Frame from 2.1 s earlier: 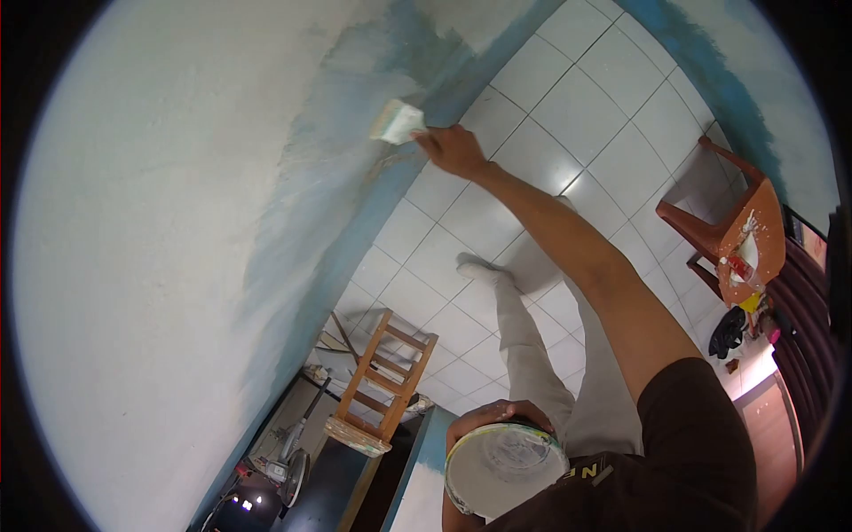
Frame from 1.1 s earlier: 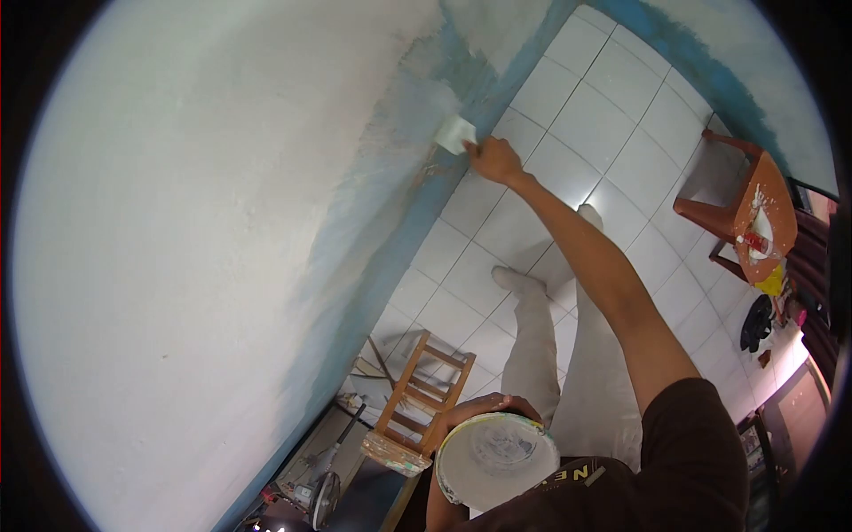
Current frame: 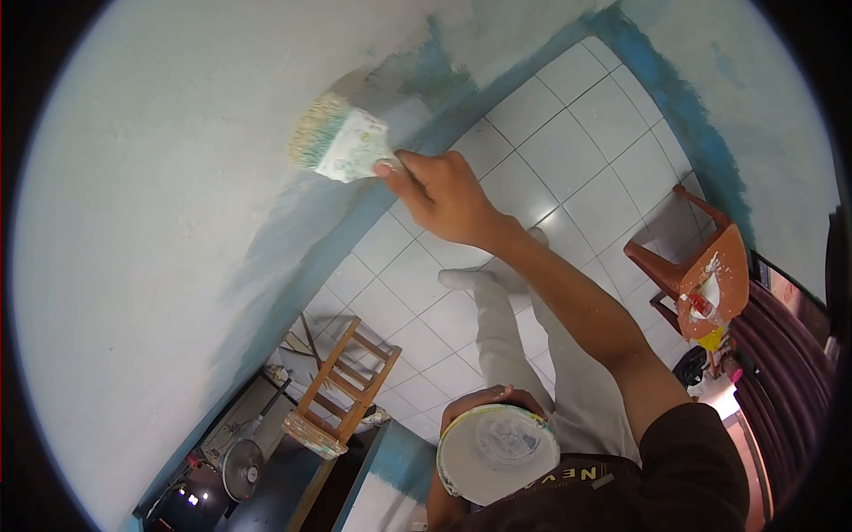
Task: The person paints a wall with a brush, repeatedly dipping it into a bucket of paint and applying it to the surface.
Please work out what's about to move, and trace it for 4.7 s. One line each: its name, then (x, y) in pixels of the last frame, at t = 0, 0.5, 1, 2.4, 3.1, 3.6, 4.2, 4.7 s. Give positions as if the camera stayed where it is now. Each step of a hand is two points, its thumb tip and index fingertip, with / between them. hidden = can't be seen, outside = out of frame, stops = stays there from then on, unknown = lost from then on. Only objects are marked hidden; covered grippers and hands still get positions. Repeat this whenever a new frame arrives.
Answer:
wide paint brush: (350, 145) (435, 156) (334, 145) (448, 121) (417, 88) (440, 110) (475, 130) (439, 61)
white paint bucket: (498, 454) (498, 445) (492, 451) (496, 431) (502, 431) (487, 442) (508, 431) (514, 441)
left hand: (466, 398)/(484, 403) (454, 388)/(474, 391) (485, 405)/(510, 403) (483, 378)/(514, 385) (502, 376)/(520, 387) (496, 377)/(521, 387) (504, 372)/(531, 385) (506, 378)/(531, 395)
right hand: (387, 167)/(412, 184) (438, 162)/(447, 173) (355, 184)/(394, 223) (455, 136)/(472, 149) (431, 115)/(460, 149) (449, 117)/(473, 151) (474, 127)/(491, 141) (453, 92)/(486, 133)

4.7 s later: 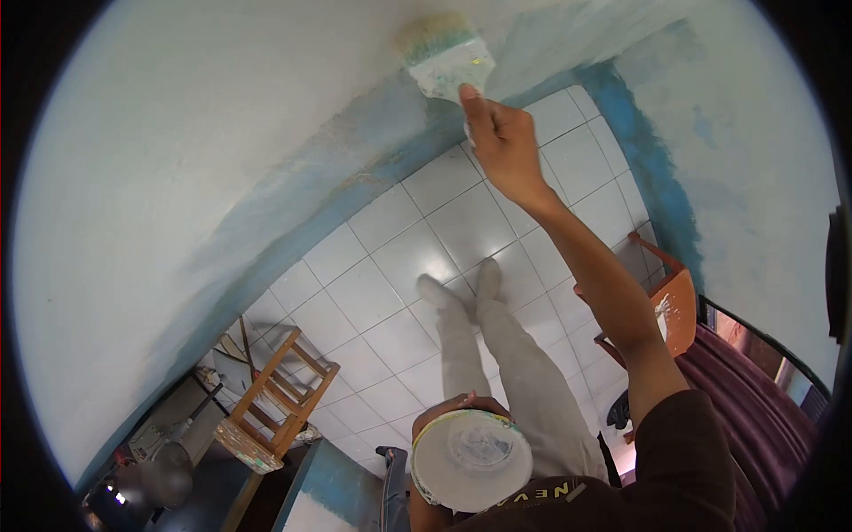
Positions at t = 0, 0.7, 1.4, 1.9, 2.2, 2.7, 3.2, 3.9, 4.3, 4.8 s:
wide paint brush: (451, 66) (450, 83) (464, 112) (467, 90) (470, 115) (463, 82) (470, 103) (461, 122) (470, 58) (455, 128)
white paint bucket: (471, 459) (461, 464) (457, 453) (452, 452) (451, 452) (458, 447) (469, 449) (468, 442) (460, 448) (456, 449)
left hand: (464, 394)/(488, 413) (482, 398)/(496, 413) (461, 387)/(480, 408) (453, 382)/(475, 406) (456, 379)/(476, 403) (461, 370)/(480, 393) (472, 377)/(488, 400) (470, 377)/(485, 399) (469, 382)/(484, 402) (460, 379)/(474, 395)
right hand: (458, 98)/(477, 144) (459, 109)/(488, 160) (467, 123)/(480, 153) (475, 103)/(491, 142) (473, 126)/(485, 157) (470, 98)/(475, 134) (474, 117)/(487, 152) (467, 136)/(476, 160) (479, 95)/(484, 144) (461, 141)/(472, 166)

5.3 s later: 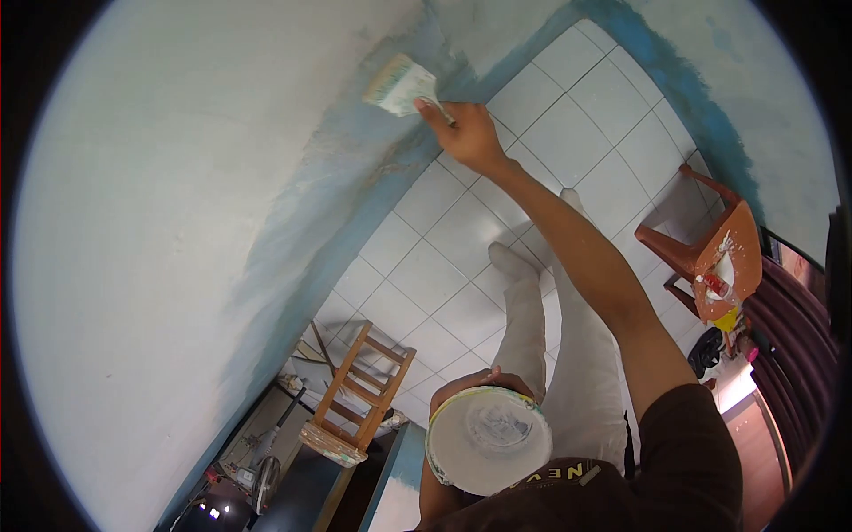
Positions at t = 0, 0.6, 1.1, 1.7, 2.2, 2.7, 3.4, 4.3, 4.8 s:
wide paint brush: (406, 88) (423, 95) (692, 454) outside (679, 513) (714, 501) (700, 516) (503, 118) (448, 48)
white paint bucket: (489, 440) (489, 450) outside (635, 479) (703, 439) (720, 411) (713, 434) (555, 479) (548, 452)
left hand: (492, 370)/(506, 381) (498, 386)/(510, 392) (495, 514)/(509, 485) (756, 423)/(714, 419) (813, 345)/(770, 352) (814, 303)/(775, 305) (798, 325)/(759, 338) (582, 421)/(601, 416) (571, 382)/(585, 412)
right hand: (418, 109)/(439, 131) (445, 122)/(479, 158) (688, 502)/(675, 483) outside (731, 501)/(703, 502) (757, 483)/(740, 475) (749, 494)/(749, 468) (518, 129)/(525, 147) (469, 71)/(479, 90)

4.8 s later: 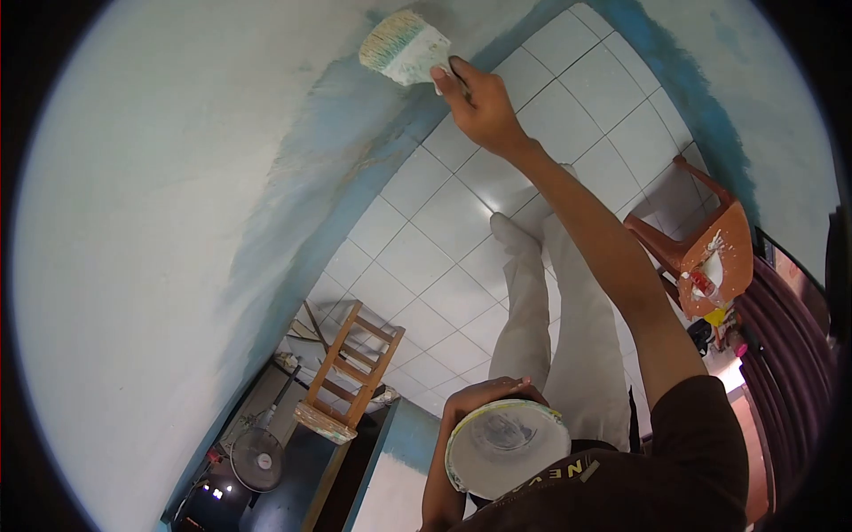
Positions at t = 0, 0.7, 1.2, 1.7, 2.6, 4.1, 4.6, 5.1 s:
wide paint brush: (414, 53) (399, 55) (436, 63) (442, 70) (451, 82) (435, 96) (421, 91) (386, 95)
white paint bucket: (507, 448) (515, 435) (535, 422) (543, 393) (517, 390) (481, 401) (464, 405) (464, 407)
left hand: (532, 386)/(546, 413) (538, 395)/(554, 368) (547, 350)/(575, 373) (552, 331)/(570, 335) (519, 326)/(536, 343) (490, 348)/(507, 348) (472, 342)/(490, 352) (484, 356)/(499, 359)
right hand: (435, 79)/(449, 95) (421, 85)/(440, 104) (444, 80)/(461, 102) (453, 84)/(464, 93) (460, 92)/(474, 110) (443, 109)/(460, 126) (430, 104)/(444, 117) (405, 118)/(424, 136)

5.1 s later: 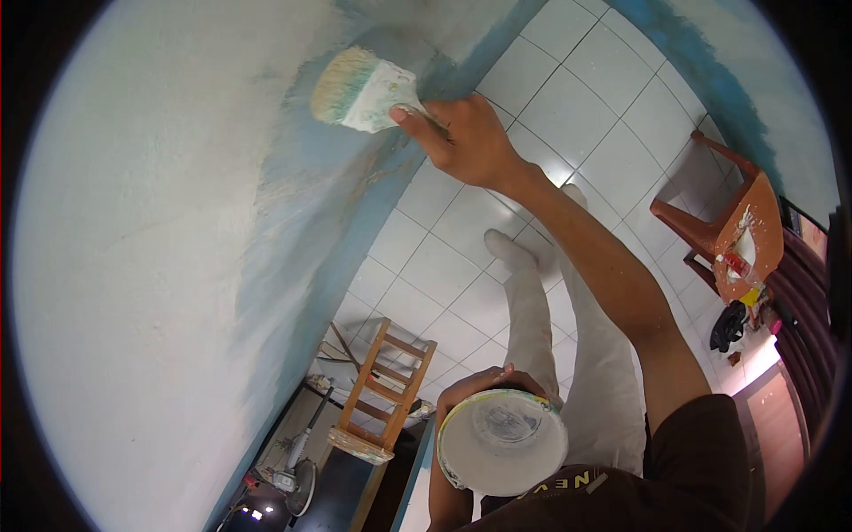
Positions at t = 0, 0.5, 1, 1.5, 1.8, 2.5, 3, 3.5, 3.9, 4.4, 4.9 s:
wide paint brush: (375, 96) (434, 94) (423, 107) (367, 134) (445, 113) (422, 102) (309, 107) (443, 83) (295, 78) (423, 66) (414, 70)
white paint bucket: (502, 442) (502, 433) (506, 432) (509, 431) (514, 429) (501, 457) (507, 451) (533, 436) (546, 436) (569, 436) (557, 426)
left hand: (521, 382)/(539, 384) (504, 375)/(517, 356) (506, 360)/(526, 367) (511, 361)/(534, 376) (513, 353)/(536, 372) (505, 376)/(539, 404) (529, 373)/(556, 400) (529, 360)/(561, 379) (538, 350)/(578, 371) (564, 347)/(593, 358) (541, 337)/(576, 358)
right hand: (401, 118)/(427, 137) (444, 105)/(463, 125) (432, 117)/(451, 133) (395, 145)/(423, 158) (446, 118)/(462, 134) (433, 118)/(452, 134) (357, 138)/(409, 167) (450, 95)/(472, 113) (351, 91)/(393, 110) (430, 78)/(456, 99) (426, 80)/(443, 95)

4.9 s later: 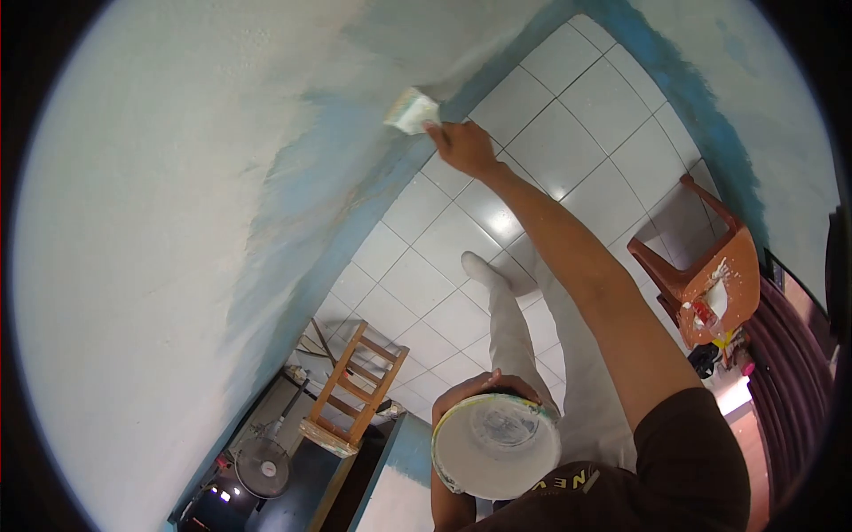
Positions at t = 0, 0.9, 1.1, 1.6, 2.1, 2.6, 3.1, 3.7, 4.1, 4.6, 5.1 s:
wide paint brush: (415, 113) (449, 121) (405, 113) (431, 108) (340, 136) (438, 113) (397, 106) (398, 112) (468, 118) (412, 116) (402, 131)
white paint bucket: (495, 446) (497, 436) (497, 439) (494, 438) (493, 443) (491, 443) (486, 449) (474, 438) (477, 434) (477, 440) hidden
right hand: (425, 126)/(440, 139) (448, 128)/(463, 144) (413, 133)/(436, 150) (441, 120)/(458, 134) (380, 148)/(413, 166) (444, 127)/(460, 138) (416, 127)/(436, 141) (423, 134)/(444, 153) (470, 123)/(482, 135) (427, 132)/(433, 143) (419, 156)/(444, 177)

